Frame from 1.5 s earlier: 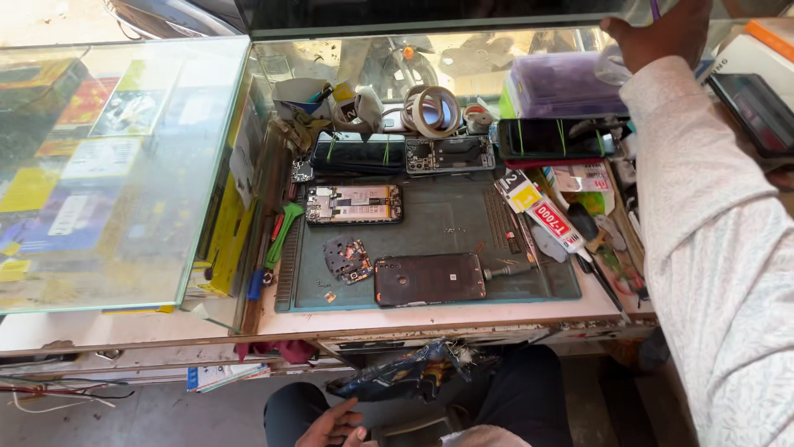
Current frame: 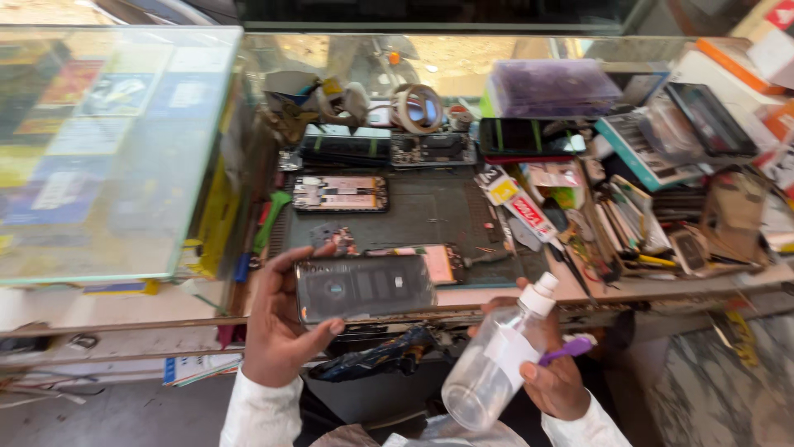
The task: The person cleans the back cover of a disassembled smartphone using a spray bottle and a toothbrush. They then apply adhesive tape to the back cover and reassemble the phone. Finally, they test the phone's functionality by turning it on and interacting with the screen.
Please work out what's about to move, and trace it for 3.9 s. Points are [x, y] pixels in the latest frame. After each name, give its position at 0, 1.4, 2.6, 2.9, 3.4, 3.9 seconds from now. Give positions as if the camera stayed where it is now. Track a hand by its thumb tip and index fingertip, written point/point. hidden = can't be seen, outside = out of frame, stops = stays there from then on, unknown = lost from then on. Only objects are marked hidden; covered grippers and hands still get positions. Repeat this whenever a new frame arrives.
black phone back cover: [365, 287] [310, 332] [319, 324] [319, 322] [304, 331] [321, 352]
clear spray bottle: [499, 358] [391, 427] outside outside [450, 328] [444, 161]
purple toothbrush: [561, 351] [433, 434] outside outside [530, 326] [460, 139]
left hand: [343, 324]/[310, 252] [199, 364]/[239, 277] [209, 352]/[251, 271] [207, 353]/[250, 271] [200, 352]/[242, 278] [231, 349]/[269, 293]
right hand: [526, 367]/[524, 281] [401, 437]/[378, 346] outside/[368, 375] outside/[362, 384] [467, 327]/[482, 246] [430, 161]/[475, 110]

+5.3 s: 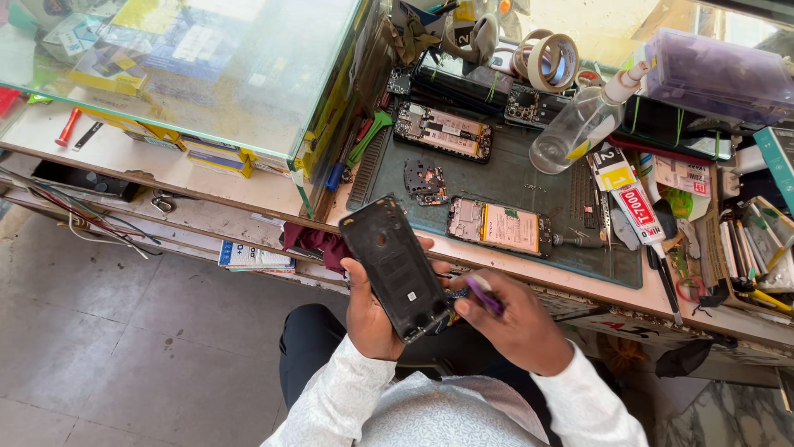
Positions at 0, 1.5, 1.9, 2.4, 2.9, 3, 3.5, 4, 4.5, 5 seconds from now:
black phone back cover: [395, 267] [204, 343] outside outside outside outside outside outside outside outside
purple toothbrush: [485, 296] [336, 317] [179, 445] outside [171, 433] [169, 415] [158, 446] [160, 402] [169, 413] [167, 442]
left hand: [339, 262]/[423, 241] [122, 389]/[230, 291] outside/[11, 405] outside outside outside outside outside/[6, 419] outside/[0, 413] outside/[19, 405]
right hand: [463, 307]/[462, 293] [349, 335]/[345, 321] [209, 422]/[195, 407] [186, 427]/[167, 416] [194, 410]/[181, 399] [190, 403]/[179, 394] [181, 419]/[164, 413] [187, 387]/[175, 376] [188, 419]/[178, 406] [190, 436]/[185, 426]

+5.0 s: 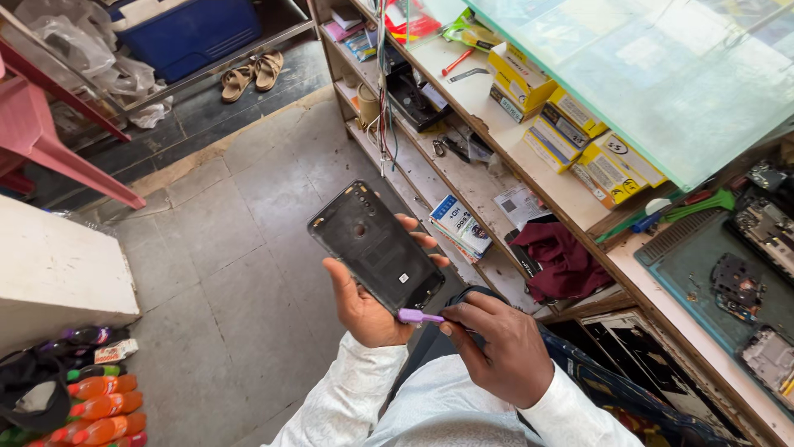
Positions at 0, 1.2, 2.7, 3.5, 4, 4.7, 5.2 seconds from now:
black phone back cover: [376, 248] [358, 252] [295, 253] [395, 256] [414, 259] [460, 261] [464, 259]
purple toothbrush: [429, 318] [423, 316] [457, 298] [468, 289] [471, 300] [476, 310] [470, 316]
left hand: [321, 262]/[391, 218] [313, 276]/[375, 218] [248, 257]/[286, 239] [344, 246]/[397, 228] [366, 241]/[433, 235] [410, 251]/[490, 239] [412, 253]/[491, 239]
right hand: [447, 329]/[447, 319] [448, 317]/[444, 305] [460, 305]/[456, 300] [470, 297]/[472, 290] [481, 303]/[481, 299] [488, 328]/[486, 306] [487, 346]/[489, 330]

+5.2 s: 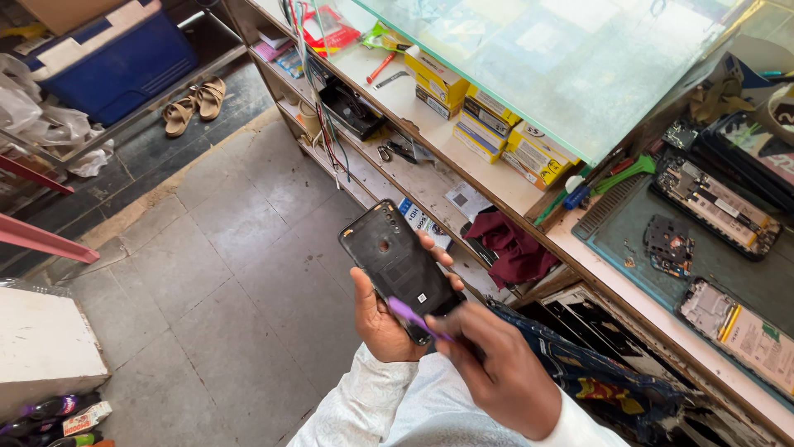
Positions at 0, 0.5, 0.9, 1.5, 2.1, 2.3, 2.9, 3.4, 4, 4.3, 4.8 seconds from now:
black phone back cover: [399, 267] [404, 273] [414, 288] [432, 289] [434, 284] [434, 282] [440, 279] [445, 279] [447, 280] [442, 281] [438, 282]
purple toothbrush: [417, 320] [469, 309] [470, 321] [480, 315] [494, 343] [493, 338] [516, 336] [532, 338] [516, 352] [508, 371] [516, 328]
left hand: [346, 270]/[423, 242] [358, 262]/[423, 247] [375, 265]/[429, 258] [392, 264]/[444, 256] [390, 262]/[452, 255] [391, 263]/[450, 252] [397, 262]/[457, 246] [405, 273]/[463, 243] [405, 291]/[462, 245] [402, 292]/[462, 245] [405, 315]/[462, 247]
right hand: [438, 347]/[437, 331] [498, 323]/[483, 308] [492, 325]/[480, 314] [515, 334]/[499, 318] [506, 365]/[494, 350] [512, 355]/[503, 342] [531, 360]/[519, 341] [543, 364]/[533, 345] [540, 369]/[526, 350] [523, 377]/[510, 361] [528, 359]/[518, 340]

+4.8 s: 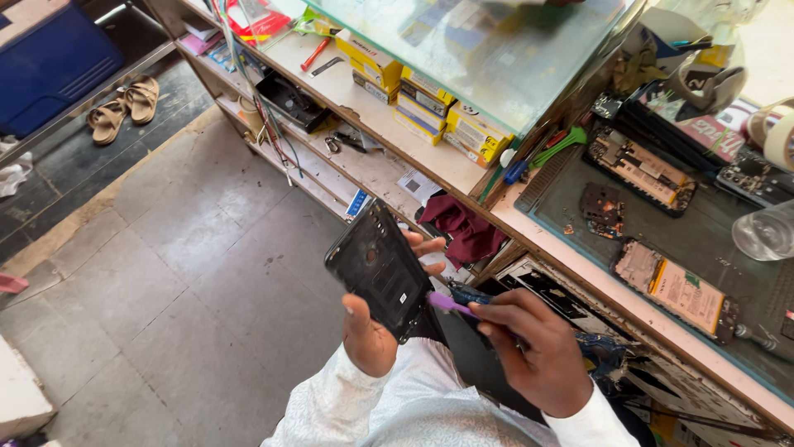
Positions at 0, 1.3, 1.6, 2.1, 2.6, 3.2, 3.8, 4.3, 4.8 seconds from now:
black phone back cover: [378, 269] [394, 256] [435, 265] [481, 280] [505, 283] [550, 276] [692, 268] [695, 279] [695, 275]
purple toothbrush: [457, 307] [576, 288] outside outside outside outside stops
left hand: [343, 306]/[404, 232] [351, 273]/[408, 223] [402, 263]/[441, 223] [458, 255]/[495, 241] [477, 252]/[525, 243] [522, 255]/[572, 247] [541, 265]/[555, 229] [482, 228]/[499, 214] [530, 65]/[548, 24]
right hand: [481, 335]/[469, 318] [578, 308]/[573, 289] outside outside outside [593, 349]/[627, 296] [682, 330]/[767, 270] [698, 328]/[765, 264] [697, 323]/[771, 269]

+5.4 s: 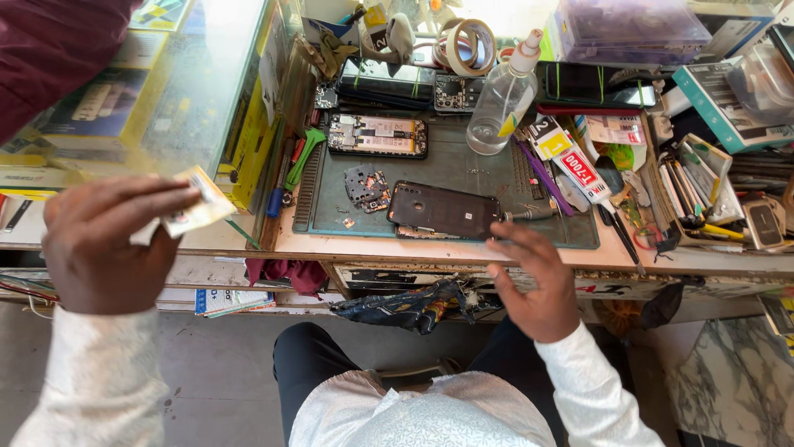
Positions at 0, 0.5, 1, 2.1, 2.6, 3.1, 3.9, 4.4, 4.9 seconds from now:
small yellow and white packet: [196, 202] [411, 313] [420, 317] [413, 336] [425, 363] [433, 352] [438, 366] [444, 359] [439, 342]
left hand: [182, 213]/[194, 187] [417, 321]/[418, 305] [406, 306]/[419, 301] [429, 338]/[432, 335] [438, 373]/[431, 373] [442, 362]/[440, 363] [448, 365]/[440, 377] [446, 357]/[449, 371] [433, 350]/[436, 335]
right hand: [492, 268]/[490, 244] [439, 312]/[435, 280] [445, 313]/[437, 288] [442, 332]/[440, 322] [451, 362]/[451, 363] [455, 338]/[453, 337] [452, 364]/[452, 357] [460, 332]/[460, 334] [461, 336]/[446, 323]

